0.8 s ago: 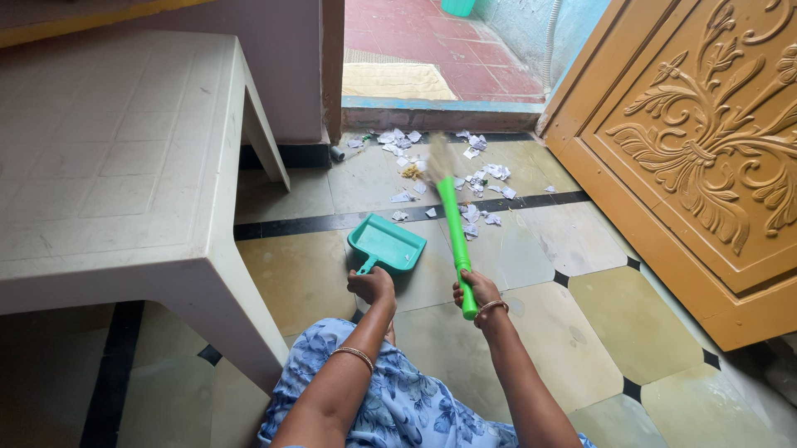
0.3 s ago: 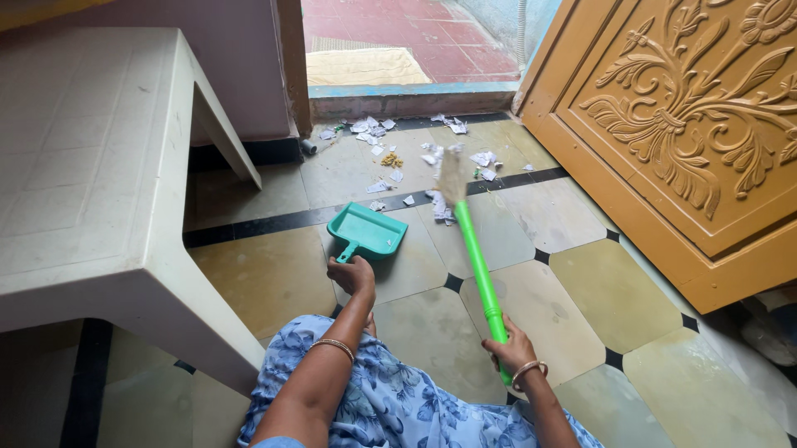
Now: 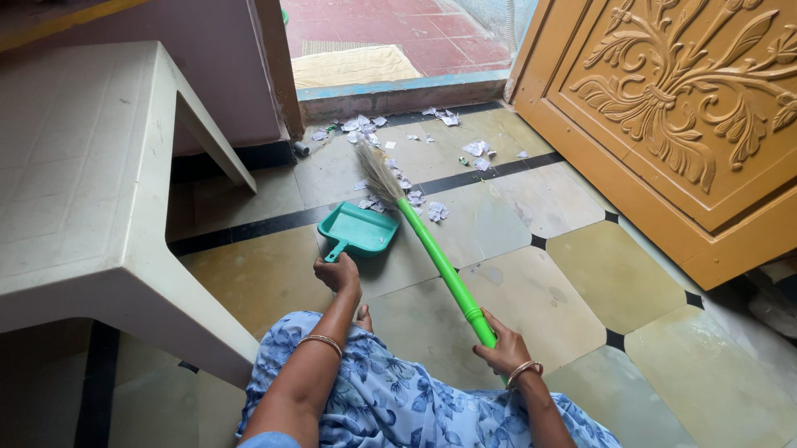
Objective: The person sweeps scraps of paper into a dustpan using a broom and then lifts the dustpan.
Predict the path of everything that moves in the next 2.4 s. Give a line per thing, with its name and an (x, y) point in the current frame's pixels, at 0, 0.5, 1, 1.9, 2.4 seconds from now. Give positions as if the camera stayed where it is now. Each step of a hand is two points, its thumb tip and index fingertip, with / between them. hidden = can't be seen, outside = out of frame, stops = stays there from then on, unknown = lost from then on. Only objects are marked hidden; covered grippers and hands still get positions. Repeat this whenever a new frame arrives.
green-handled grass broom: (431, 249) (509, 249) (460, 282) (504, 258) (507, 281)
teal plastic dustpan: (357, 229) (356, 236) stops
pile of white paper scraps: (398, 189) (437, 184) (426, 199) (438, 183) (432, 179)
left hand: (340, 256)/(320, 260) (337, 260)/(318, 266) (331, 263)/(312, 269) stops
right hand: (478, 349)/(484, 307) (538, 355)/(545, 321) (538, 386)/(532, 338) (542, 365)/(552, 325) (582, 412)/(582, 362)

